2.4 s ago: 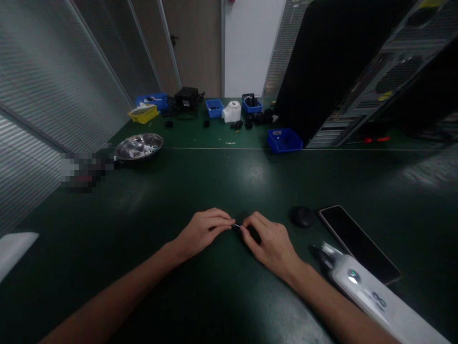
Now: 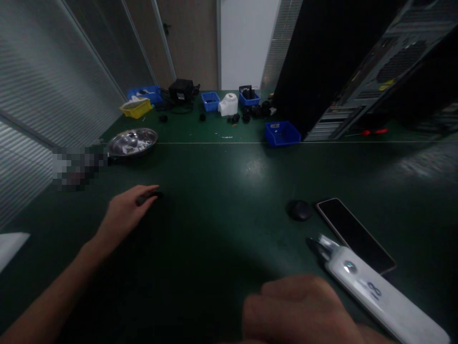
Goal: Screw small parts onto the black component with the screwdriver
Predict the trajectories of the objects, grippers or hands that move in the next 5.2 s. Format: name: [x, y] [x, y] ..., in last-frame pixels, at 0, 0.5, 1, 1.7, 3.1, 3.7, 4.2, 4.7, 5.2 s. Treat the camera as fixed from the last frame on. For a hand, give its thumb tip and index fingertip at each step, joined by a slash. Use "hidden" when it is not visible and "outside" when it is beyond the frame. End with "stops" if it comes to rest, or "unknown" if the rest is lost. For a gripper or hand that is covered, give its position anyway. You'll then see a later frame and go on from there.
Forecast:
small black-handled screwdriver: hidden hidden [265, 299] [251, 236] [252, 242] [256, 238] [260, 235] stops
small black component with green circuit board: [150, 197] [69, 203] [71, 203] [150, 199] [231, 236] [234, 232] [236, 234] [91, 197] [86, 195]
left hand: [156, 198]/[158, 187] [70, 205]/[71, 198] [70, 207]/[71, 200] [143, 210]/[144, 202] [231, 241]/[238, 236] [231, 240]/[244, 224] [232, 241]/[243, 235] [94, 198]/[91, 195] [88, 198]/[81, 192]

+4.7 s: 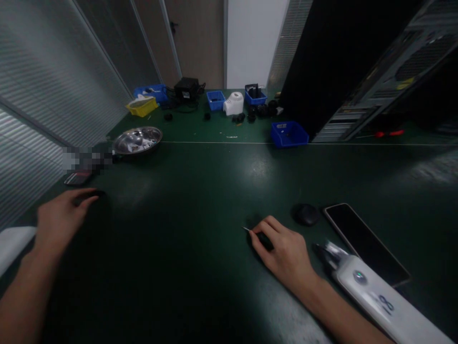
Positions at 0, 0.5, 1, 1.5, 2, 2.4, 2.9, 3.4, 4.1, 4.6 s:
small black-handled screwdriver: [262, 239] [262, 239] [263, 239] [262, 239] [263, 240] [265, 238] [262, 242] [261, 244] [265, 238] [270, 233]
small black component with green circuit board: [97, 194] [92, 192] [92, 193] [92, 192] [209, 215] [240, 226] [240, 234] [240, 235] [242, 230] [246, 228]
left hand: [99, 195]/[97, 192] [93, 195]/[88, 189] [92, 194]/[87, 189] [89, 195]/[83, 193] [200, 218]/[206, 216] [233, 231]/[241, 230] [236, 236]/[245, 235] [237, 237]/[246, 235] [237, 238]/[254, 225] [243, 243]/[255, 236]
right hand: [255, 233]/[255, 237] [254, 233]/[255, 237] [254, 233]/[255, 237] [254, 233]/[255, 238] [254, 234]/[255, 238] [256, 231]/[257, 236] [253, 237]/[253, 240] [253, 239]/[251, 242] [257, 231]/[256, 234] [263, 226]/[264, 230]

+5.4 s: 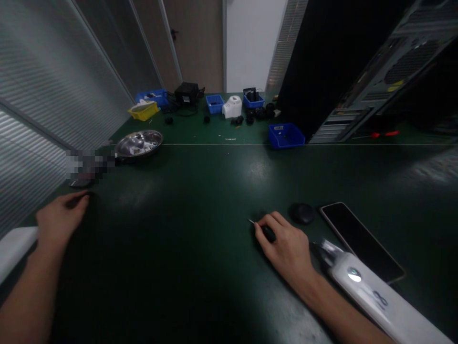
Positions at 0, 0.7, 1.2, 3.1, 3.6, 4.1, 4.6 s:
small black component with green circuit board: [87, 195] [87, 196] [89, 197] [87, 197] [86, 196] [159, 192] [235, 228]
left hand: [88, 198]/[83, 195] [84, 195]/[83, 194] [90, 197]/[85, 197] [89, 199]/[81, 196] [85, 198]/[82, 196] [157, 197]/[158, 194] [234, 228]/[239, 224]

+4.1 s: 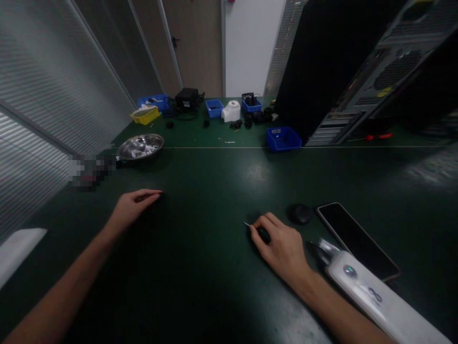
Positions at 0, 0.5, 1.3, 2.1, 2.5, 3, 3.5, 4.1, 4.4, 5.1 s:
small black component with green circuit board: [161, 193] [234, 228] [237, 234] [239, 235] [239, 230] [242, 233] [98, 196] [92, 197] stops
left hand: [159, 198]/[160, 195] [233, 228]/[239, 223] [235, 238]/[244, 232] [236, 239]/[246, 233] [236, 237]/[250, 223] [235, 235]/[245, 231] [101, 197]/[94, 195] [93, 199]/[92, 194] [94, 199]/[92, 194] [94, 198]/[86, 198]
right hand: [254, 227]/[255, 232] [251, 230]/[253, 234] [249, 236]/[250, 238] [247, 236]/[247, 237] [253, 229]/[254, 232] [256, 225]/[258, 229] stops

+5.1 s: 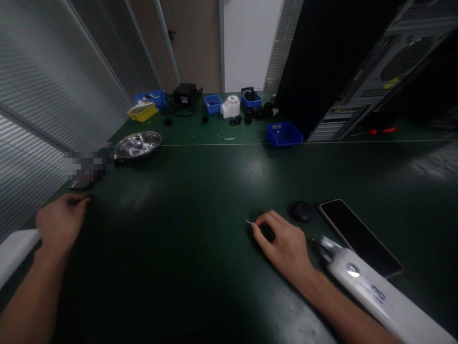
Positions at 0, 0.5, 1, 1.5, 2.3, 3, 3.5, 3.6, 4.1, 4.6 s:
small black component with green circuit board: [90, 197] [240, 229] [236, 228] [236, 229] [239, 232] [244, 226] [165, 194] [127, 192] [91, 197] [94, 197]
left hand: [91, 198]/[83, 198] [235, 233]/[239, 233] [237, 233]/[241, 227] [235, 232]/[241, 229] [235, 237]/[245, 231] [240, 239]/[250, 232] [161, 202]/[164, 193] [128, 198]/[128, 191] [91, 200]/[88, 194] [90, 200]/[90, 197]
right hand: [256, 225]/[257, 228] [255, 226]/[256, 231] [254, 229]/[256, 233] [254, 230]/[256, 235] [249, 233]/[250, 235] [257, 223]/[260, 227] stops

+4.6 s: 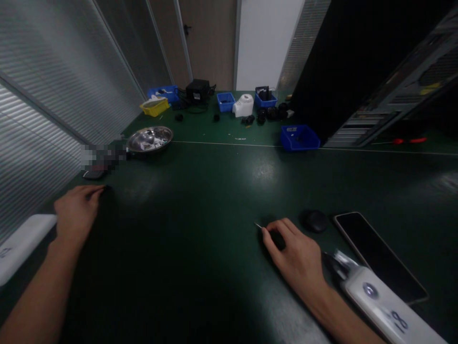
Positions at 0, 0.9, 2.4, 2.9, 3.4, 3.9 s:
small black component with green circuit board: [106, 188] [106, 188] [224, 220] [249, 233] stops
left hand: [102, 191]/[102, 187] [108, 186]/[101, 188] [213, 219]/[218, 222] [247, 236]/[252, 235] [245, 235]/[252, 231] [245, 235]/[249, 234]

